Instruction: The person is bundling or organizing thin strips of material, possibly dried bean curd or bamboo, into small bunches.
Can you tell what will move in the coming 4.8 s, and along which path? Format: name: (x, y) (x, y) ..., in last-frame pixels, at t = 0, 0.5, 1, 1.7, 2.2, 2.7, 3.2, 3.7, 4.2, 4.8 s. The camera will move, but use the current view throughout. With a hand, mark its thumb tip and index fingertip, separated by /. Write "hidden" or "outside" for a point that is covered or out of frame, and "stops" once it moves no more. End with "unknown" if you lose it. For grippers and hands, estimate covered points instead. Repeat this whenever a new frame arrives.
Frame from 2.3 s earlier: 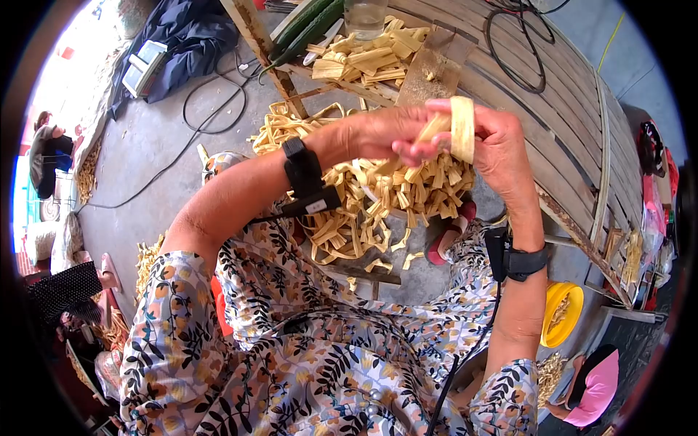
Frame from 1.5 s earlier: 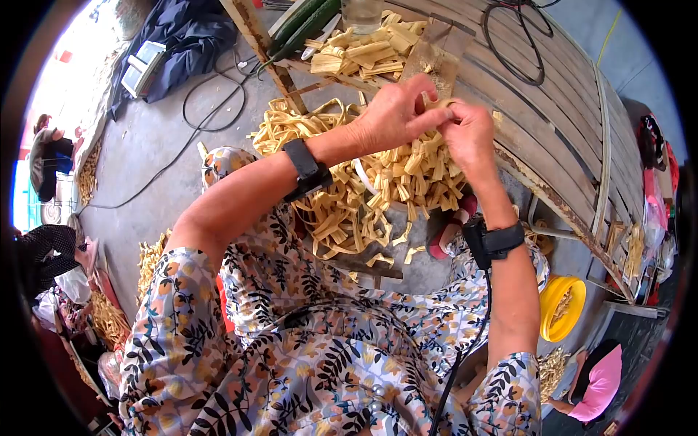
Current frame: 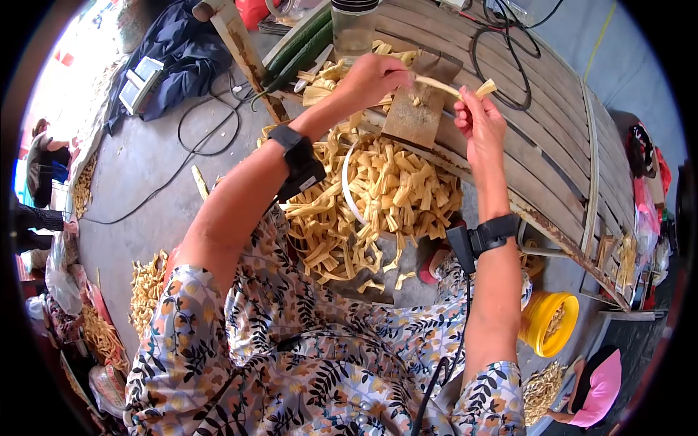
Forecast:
long bean curd strip: (438, 85) (431, 77) (422, 117) (429, 168) (428, 151) (426, 148) (443, 136) (438, 139) (434, 82) (409, 75)
left hand: (410, 79)/(408, 84) (406, 69)/(403, 70) (413, 120)/(415, 113) (416, 171)/(422, 161) (420, 152)/(429, 182) (421, 132)/(424, 138) (423, 134)/(424, 147) (413, 141)/(410, 160) (406, 80)/(403, 91) (399, 79)/(398, 88)
right hand: (466, 89)/(463, 95) (450, 83)/(447, 88) (445, 132)/(445, 134) (429, 147)/(422, 157) (415, 157)/(409, 133) (423, 147)/(421, 144) (470, 126)/(467, 122) (435, 141)/(429, 136) (462, 84)/(457, 90) (455, 99)/(451, 109)

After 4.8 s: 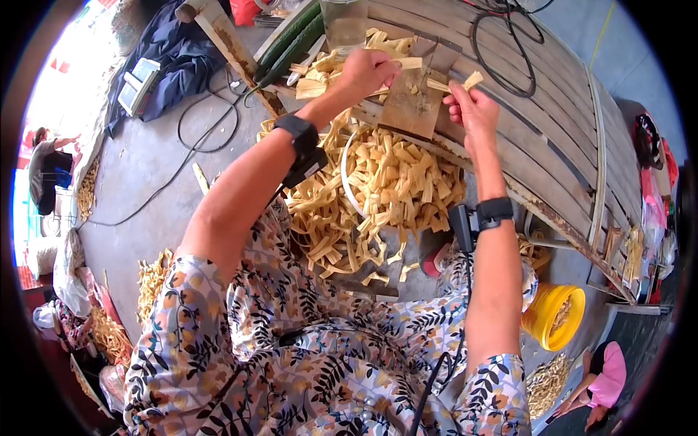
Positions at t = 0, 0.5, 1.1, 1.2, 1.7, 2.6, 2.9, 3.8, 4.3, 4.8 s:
long bean curd strip: (406, 63) (428, 135) (417, 174) (414, 159) (423, 107) (419, 127) (418, 142) (415, 132) (428, 126) (425, 132)
left hand: (395, 67)/(395, 77) (416, 141)/(419, 145) (420, 150)/(419, 150) (425, 132)/(424, 144) (444, 89)/(452, 112) (409, 117)/(414, 123) (418, 134)/(411, 136) (410, 123)/(414, 131) (406, 133)/(408, 146) (406, 130)/(410, 149)
right hand: (455, 86)/(451, 97) (447, 138)/(443, 130) (424, 182)/(408, 196) (447, 170)/(402, 181) (497, 105)/(432, 90) (423, 131)/(421, 129) (415, 142)/(413, 140) (429, 130)/(430, 122) (449, 123)/(447, 118) (445, 118)/(438, 116)

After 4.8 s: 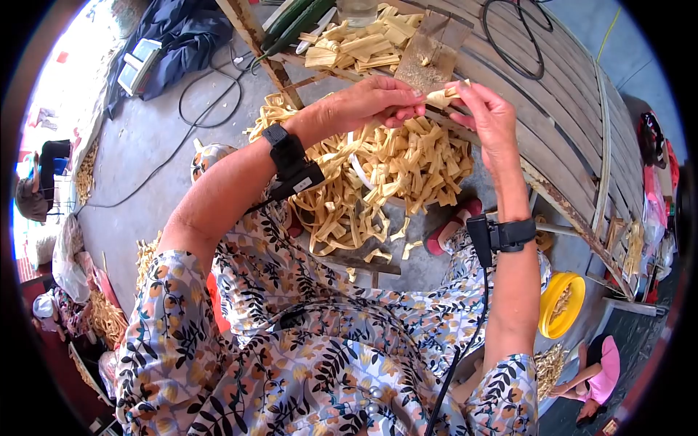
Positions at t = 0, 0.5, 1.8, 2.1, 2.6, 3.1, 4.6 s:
long bean curd strip: (438, 98) (433, 106) (440, 56) (448, 32) (420, 30) (447, 91) (442, 116)
left hand: (420, 95)/(423, 115) (436, 95)/(441, 110) (418, 58)/(417, 65) (431, 26)/(426, 33) (417, 33)/(414, 39) (436, 95)/(439, 93) (428, 119)/(441, 143)
right hand: (459, 86)/(451, 84) (451, 86)/(442, 89) (471, 55)/(469, 59) (476, 39)/(476, 47) (467, 60)/(466, 66) (461, 96)/(458, 90) (430, 111)/(420, 102)

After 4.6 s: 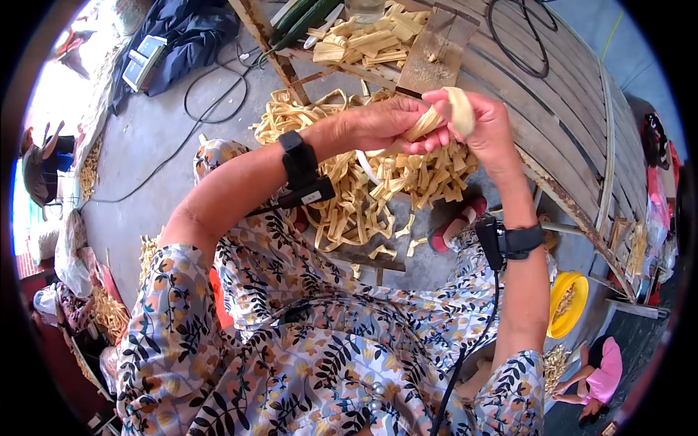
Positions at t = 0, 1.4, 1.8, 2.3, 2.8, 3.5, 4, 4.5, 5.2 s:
long bean curd strip: (449, 111) (430, 98) (425, 106) (457, 92) (449, 97) (446, 91) (453, 31) (424, 32) (456, 113)
left hand: (436, 113)/(448, 138) (423, 92)/(427, 90) (427, 88)/(428, 96) (435, 92)/(440, 110) (428, 98)/(430, 115) (428, 90)/(431, 107) (428, 23)/(426, 29) (416, 30)/(413, 34) (450, 115)/(459, 104)
right hand: (437, 105)/(428, 97) (435, 107)/(435, 101) (437, 107)/(437, 97) (488, 86)/(486, 81) (472, 83)/(459, 87) (459, 88)/(460, 94) (482, 37)/(477, 46) (476, 49)/(471, 58) (458, 88)/(456, 97)

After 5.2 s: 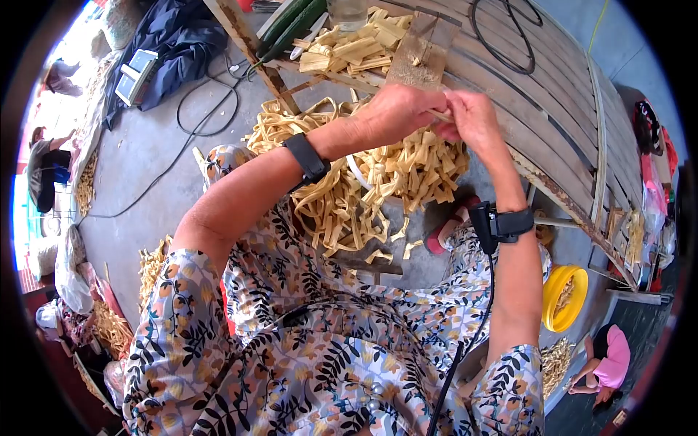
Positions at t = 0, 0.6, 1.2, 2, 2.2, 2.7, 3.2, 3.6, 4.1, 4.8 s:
long bean curd strip: (441, 116) (442, 104) (425, 114) (423, 92) (425, 90) (437, 95) (429, 96) (429, 40) (404, 39) (416, 101)
bean curd knot: hidden hidden hidden hidden hidden hidden hidden hidden (464, 59) (441, 111)
left hand: (434, 118)/(443, 106) (413, 94)/(415, 102) (425, 113)/(442, 135) (420, 97)/(415, 92) (422, 79)/(426, 90) (418, 97)/(419, 114) (412, 95)/(413, 110) (401, 36)/(400, 41) (398, 38)/(394, 40) (419, 110)/(425, 103)
right hand: (442, 91)/(441, 100) (441, 116)/(411, 117) (416, 118)/(411, 103) (424, 103)/(426, 98) (446, 84)/(446, 74) (467, 81)/(462, 77) (443, 89)/(442, 91) (459, 43)/(456, 48) (460, 56)/(459, 63) (467, 84)/(461, 89)

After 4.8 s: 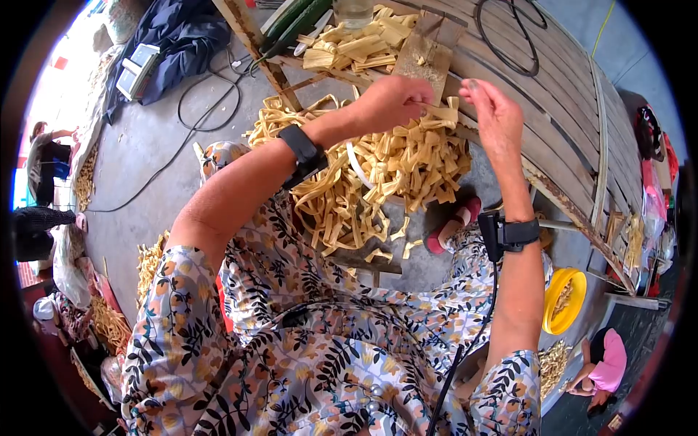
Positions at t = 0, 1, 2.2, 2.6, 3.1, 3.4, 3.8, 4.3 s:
long bean curd strip: (420, 100) (429, 114) (418, 108) (440, 98) (428, 98) (430, 102) (427, 90) (415, 98)
left hand: (423, 109)/(430, 103) (419, 117)/(444, 136) (421, 88)/(426, 95) (424, 103)/(428, 113) (415, 99)/(418, 116) (417, 103)/(420, 112) (416, 89)/(420, 99) (406, 93)/(408, 109)
right hand: (473, 85)/(465, 89) (421, 116)/(419, 100) (433, 100)/(430, 96) (475, 85)/(474, 83) (438, 92)/(433, 88) (447, 90)/(438, 92) (438, 86)/(430, 82) (432, 94)/(424, 92)

